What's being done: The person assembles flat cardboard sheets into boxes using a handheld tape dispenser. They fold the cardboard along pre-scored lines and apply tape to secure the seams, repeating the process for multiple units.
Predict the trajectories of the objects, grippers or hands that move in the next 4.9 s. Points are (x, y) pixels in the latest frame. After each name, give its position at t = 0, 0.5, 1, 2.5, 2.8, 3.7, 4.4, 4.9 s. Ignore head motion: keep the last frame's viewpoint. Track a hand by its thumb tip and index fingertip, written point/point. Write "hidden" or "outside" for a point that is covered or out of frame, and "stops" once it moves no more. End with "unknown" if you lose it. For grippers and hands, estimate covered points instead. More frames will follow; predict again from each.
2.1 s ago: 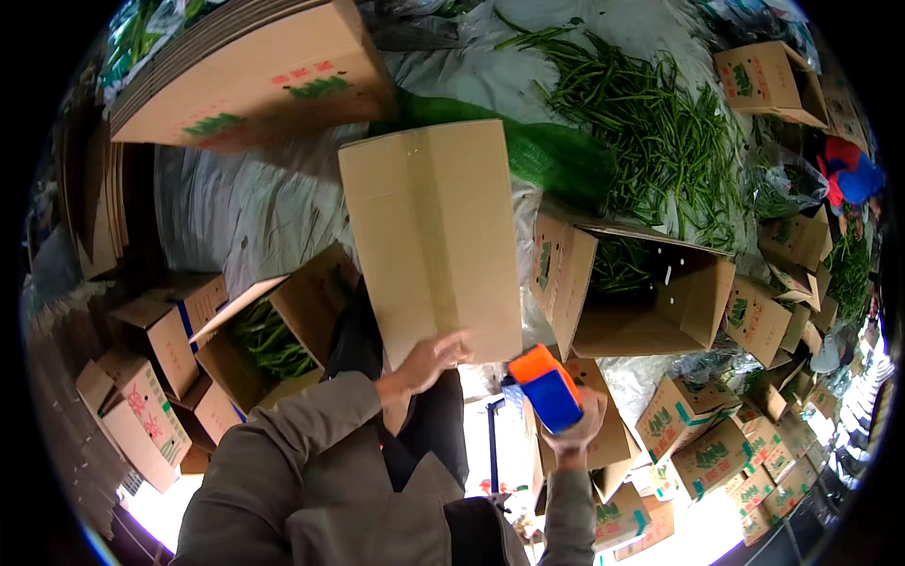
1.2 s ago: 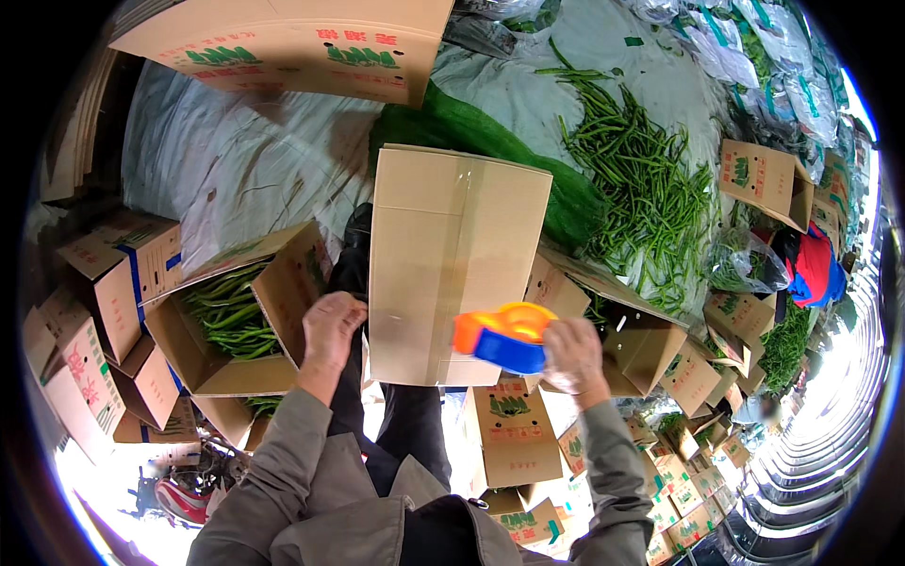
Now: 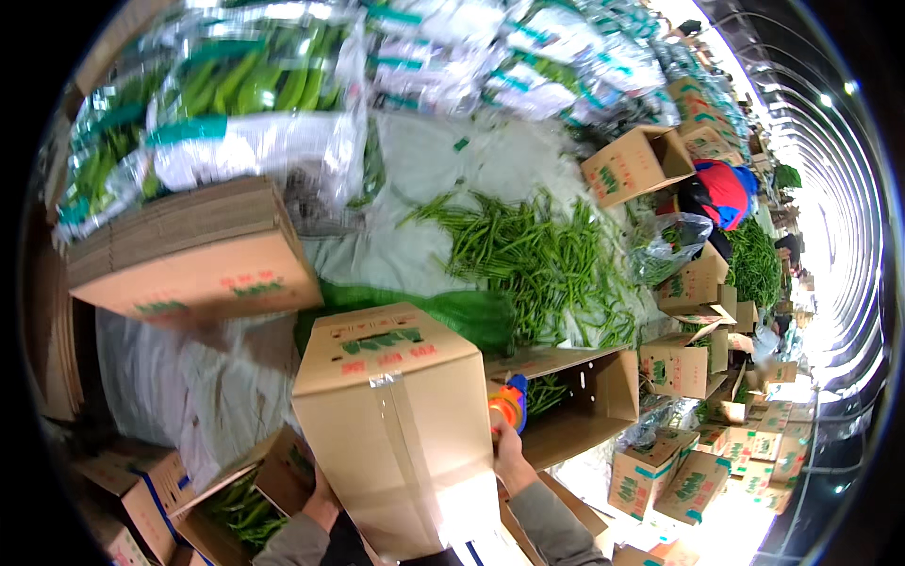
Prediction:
orange and blue tape dispenser: (509, 403) (655, 413) (511, 407) (437, 305) (445, 322) (498, 384) (551, 346) (513, 391)
printed cardboard box: (400, 424) (530, 298) (462, 296) (428, 275) (407, 308) (428, 298) (489, 269) (443, 299)
left hand: (336, 444)/(356, 436) (356, 407)/(373, 399) (346, 298)/(354, 295) (359, 235)/(360, 241) (355, 251)/(344, 248) (402, 246)/(379, 241) (416, 198)/(428, 213) (331, 275)/(347, 281)
right hand: (501, 418)/(490, 422) (630, 444)/(608, 415) (489, 415)/(469, 394) (453, 330)/(475, 313) (463, 344)/(480, 330) (521, 398)/(523, 397) (535, 332)/(537, 332) (450, 401)/(445, 397)

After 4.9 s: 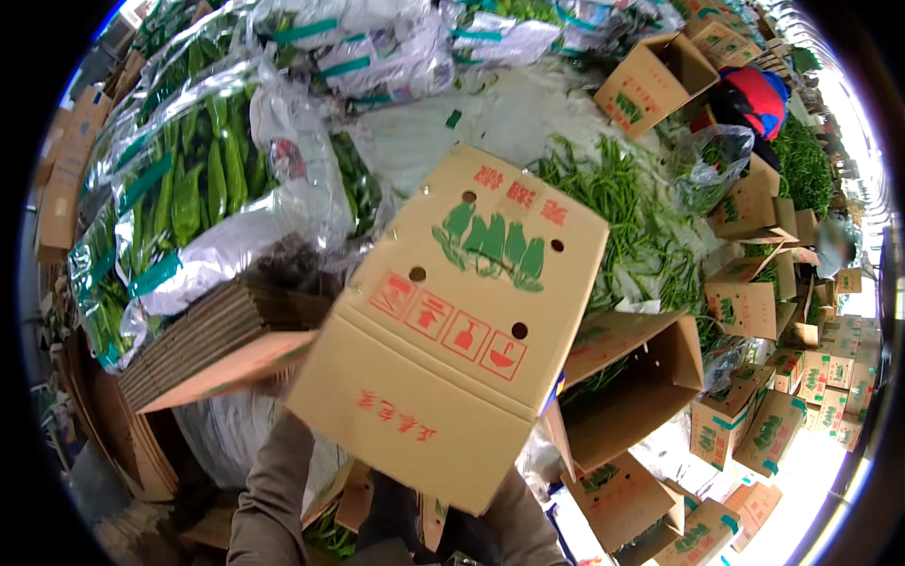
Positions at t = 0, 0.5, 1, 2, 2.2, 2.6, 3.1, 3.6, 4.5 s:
orange and blue tape dispenser: (556, 386) (500, 393) (452, 421) (435, 378) (434, 384) (560, 429) (489, 386) (518, 453) (582, 455)
printed cardboard box: (452, 325) (422, 336) (406, 332) (442, 330) (440, 333) (434, 337) (427, 350) (403, 283) (558, 76)
left hand: (327, 354)/(349, 344) (363, 345)/(349, 329) (400, 402)/(413, 396) (355, 316)/(351, 307) (366, 313)/(360, 312) (370, 313)/(347, 296) (399, 360)/(383, 354) (432, 293)/(404, 276) (380, 430)/(376, 409)
right hand: (493, 412)/(488, 406) (489, 419)/(511, 394) (458, 428)/(478, 414) (459, 398)/(468, 381) (466, 406)/(471, 389) (573, 440)/(584, 429) (489, 401)/(505, 391) (525, 474)/(530, 474) (584, 467)/(586, 464)

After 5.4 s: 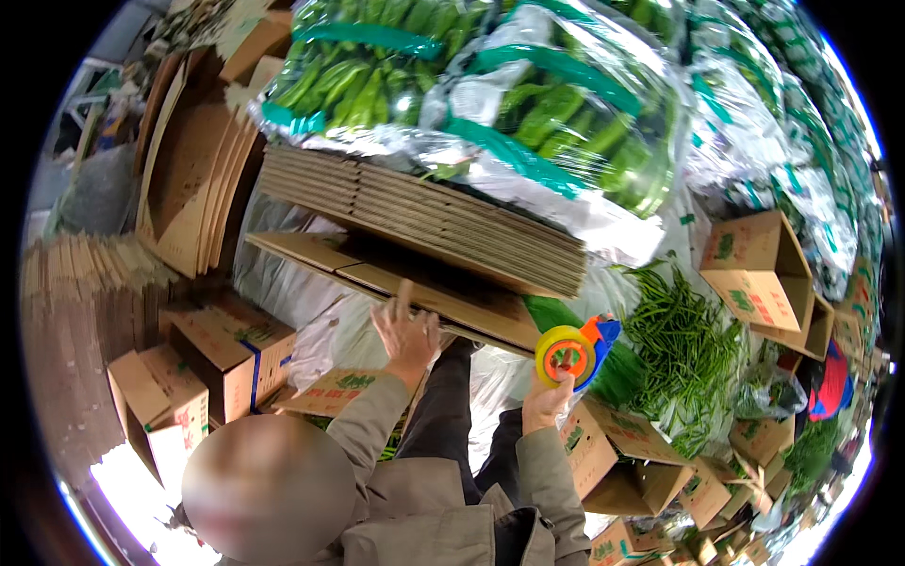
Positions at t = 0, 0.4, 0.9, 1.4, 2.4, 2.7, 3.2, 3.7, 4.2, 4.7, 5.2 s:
orange and blue tape dispenser: (575, 354) (553, 362) (545, 373) (585, 480) (552, 499) (527, 476) (529, 431) (581, 534) (542, 460) (553, 463) (548, 451)
printed cardboard box: (396, 290) (390, 317) (412, 316) (475, 366) (532, 361) (530, 360) (522, 351) (538, 386) (532, 386) (533, 372) (531, 384)
left hand: (433, 319)/(428, 314) (312, 295)/(304, 287) (269, 303)/(266, 296) (346, 347)/(352, 339) (583, 366)/(586, 359) (579, 380)/(598, 366) (542, 395)/(568, 387) (592, 402)/(615, 403) (624, 371)/(613, 362) (626, 367)/(629, 356) (627, 373)/(630, 365)
right hand: (560, 372)/(562, 354) (548, 378)/(547, 361) (540, 392)/(536, 385) (569, 497)/(568, 491) (534, 513)/(549, 507) (513, 486)/(528, 480) (522, 444)/(537, 434) (573, 543)/(586, 529) (532, 480)/(543, 466) (540, 479)/(556, 470) (551, 452)/(558, 462)

